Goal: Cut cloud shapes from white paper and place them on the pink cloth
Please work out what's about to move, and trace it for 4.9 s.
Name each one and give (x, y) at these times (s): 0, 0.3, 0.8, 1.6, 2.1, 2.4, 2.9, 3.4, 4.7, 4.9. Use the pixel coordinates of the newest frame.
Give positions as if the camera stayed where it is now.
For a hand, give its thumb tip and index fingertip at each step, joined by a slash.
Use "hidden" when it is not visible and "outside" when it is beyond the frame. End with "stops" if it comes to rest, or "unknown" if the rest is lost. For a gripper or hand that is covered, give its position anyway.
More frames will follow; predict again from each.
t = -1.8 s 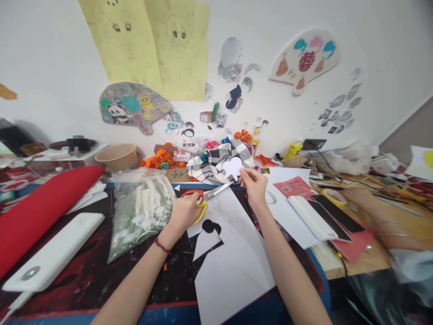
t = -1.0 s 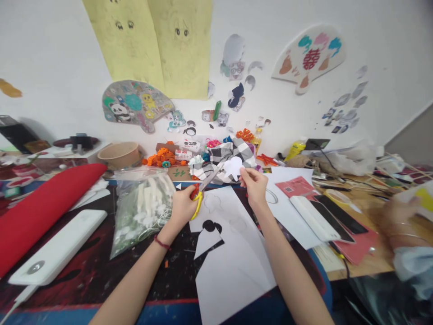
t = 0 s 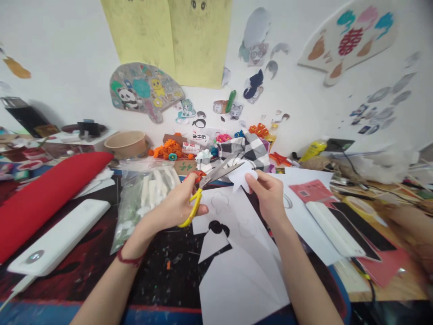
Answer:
red and yellow handled scissors: (202, 185) (189, 193) (201, 206) (203, 208) stops
white paper cloud cutout: (242, 175) (245, 173) (230, 184) (227, 187) (226, 188) (225, 189) (224, 190) (224, 190) (222, 195) (221, 196)
left hand: (206, 204)/(202, 190) (191, 205)/(184, 191) (204, 221)/(197, 203) (204, 220)/(198, 205) (205, 220)/(198, 207) (205, 220)/(197, 207) (204, 218)/(197, 208) (204, 219)/(196, 208) (206, 224)/(194, 211) (206, 224)/(193, 212)
right hand: (248, 175)/(251, 187) (252, 175)/(251, 179) (235, 185)/(236, 192) (233, 188)/(232, 194) (232, 189)/(232, 195) (231, 190)/(231, 195) (230, 191)/(231, 196) (231, 191)/(231, 197) (228, 195)/(232, 201) (228, 195)/(231, 200)

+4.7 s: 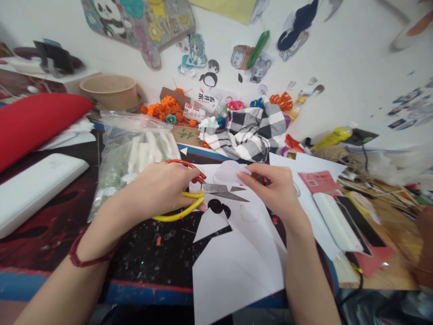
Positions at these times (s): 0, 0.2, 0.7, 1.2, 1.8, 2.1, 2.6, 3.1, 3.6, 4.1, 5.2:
white paper cloud cutout: (231, 173) (231, 174) (230, 174) (230, 174) (231, 174) (230, 174) (230, 174) (230, 174) (233, 172) (239, 169) (251, 157)
left hand: (206, 204)/(192, 187) (206, 205)/(191, 188) (206, 208)/(195, 188) (207, 218)/(197, 188) (206, 213)/(197, 188) (206, 212)/(198, 188) (205, 212)/(198, 190) (205, 212)/(199, 190) (205, 210)/(199, 190) (207, 208)/(199, 189) (202, 197)/(199, 179)
right hand: (240, 174)/(243, 182) (241, 174)/(242, 181) (241, 173)/(240, 178) (241, 174)/(241, 180) (240, 175)/(242, 180) (239, 175)/(242, 180) (240, 175)/(243, 181) (240, 174)/(242, 181) (242, 173)/(243, 179) (247, 170)/(247, 176) (261, 162)/(258, 169)

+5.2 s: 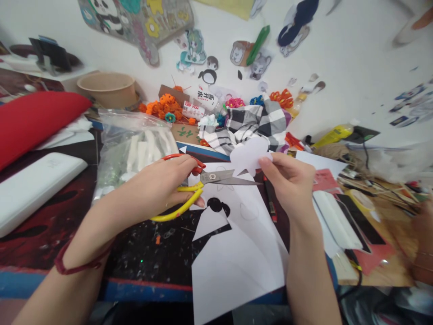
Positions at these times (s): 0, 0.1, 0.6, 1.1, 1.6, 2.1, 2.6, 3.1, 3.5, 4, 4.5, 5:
red and yellow handled scissors: (203, 179) (203, 178) (200, 175) (199, 172) stops
white paper cloud cutout: (250, 155) (251, 154) (253, 151) (256, 148) (257, 147) (259, 147) (260, 145) (259, 144) (263, 142) stops
left hand: (201, 195)/(198, 178) (202, 195)/(198, 177) (201, 192)/(196, 175) (199, 187)/(197, 172) (197, 186)/(197, 171) (200, 186)/(197, 172) (201, 187)/(194, 174) (203, 186)/(195, 176) (204, 187)/(193, 178) (204, 186)/(192, 179) (202, 185)/(188, 180) (202, 186)/(186, 183)
right hand: (260, 160)/(257, 168) (261, 160)/(258, 169) (265, 159)/(258, 169) (267, 159)/(261, 173) (268, 158)/(260, 175) (269, 157)/(259, 174) (269, 156)/(262, 166) (271, 156)/(269, 159) stops

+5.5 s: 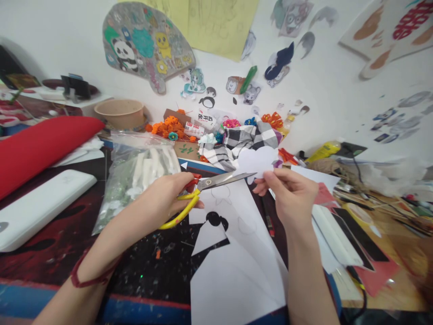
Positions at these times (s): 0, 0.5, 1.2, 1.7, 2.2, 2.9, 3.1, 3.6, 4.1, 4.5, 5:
red and yellow handled scissors: (200, 185) (201, 185) (209, 190) stops
left hand: (200, 199)/(185, 197) (200, 200)/(192, 189) (213, 210)/(204, 191) (215, 207)/(202, 192) (217, 209)/(203, 192) (214, 205)/(201, 191) (214, 205)/(201, 190) (213, 205)/(199, 193) stops
right hand: (264, 172)/(264, 174) (268, 171)/(266, 173) (264, 173)/(270, 182) (265, 175)/(271, 183) (266, 175)/(272, 183) (266, 177)/(272, 183) (266, 177)/(272, 184) stops

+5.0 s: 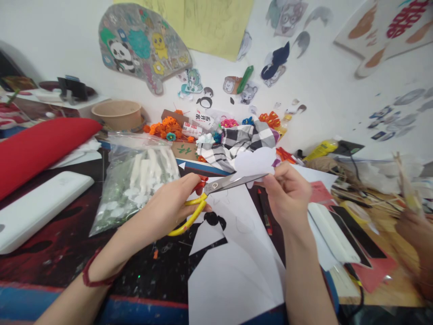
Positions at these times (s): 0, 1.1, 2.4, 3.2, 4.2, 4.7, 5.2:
red and yellow handled scissors: (206, 190) (205, 186) (206, 188) (206, 188) (205, 188) (200, 189) (176, 167)
white paper cloud cutout: (254, 164) (252, 160) (251, 164) (252, 165) (253, 164) (257, 160) (242, 166)
left hand: (208, 205)/(197, 195) (209, 205)/(199, 189) (211, 204)/(198, 189) (209, 202)/(198, 191) (207, 202)/(197, 192) (199, 210)/(195, 189) (197, 174)/(183, 178)
right hand: (265, 175)/(270, 184) (262, 172)/(268, 181) (261, 175)/(268, 183) (261, 176)/(268, 183) (263, 175)/(269, 183) (268, 169)/(272, 178) (255, 173)/(256, 181)

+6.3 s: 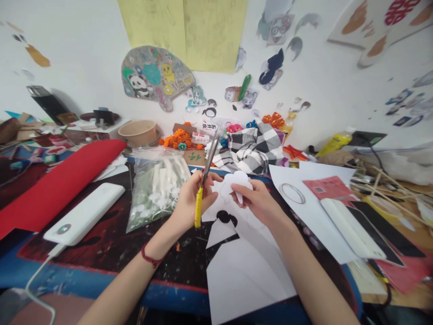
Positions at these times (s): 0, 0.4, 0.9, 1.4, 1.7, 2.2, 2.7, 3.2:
red and yellow handled scissors: (202, 183) (212, 189) (183, 177) (188, 179) (197, 183) (204, 182) (214, 191) (215, 193)
white paper cloud cutout: (236, 185) (233, 186) (218, 184) (233, 182) (235, 179) (259, 164) (262, 170) (259, 172)
left hand: (221, 192)/(211, 187) (226, 198)/(220, 192) (213, 183)/(200, 184) (216, 186)/(204, 186) (223, 188)/(210, 190) (219, 201)/(207, 179) (219, 201)/(212, 192) (221, 203)/(214, 193)
right hand: (231, 184)/(232, 195) (228, 188)/(227, 203) (227, 195)/(226, 185) (220, 191)/(223, 193) (224, 189)/(224, 191) (248, 175)/(247, 176) (248, 178)/(249, 172) (245, 181)/(245, 172)

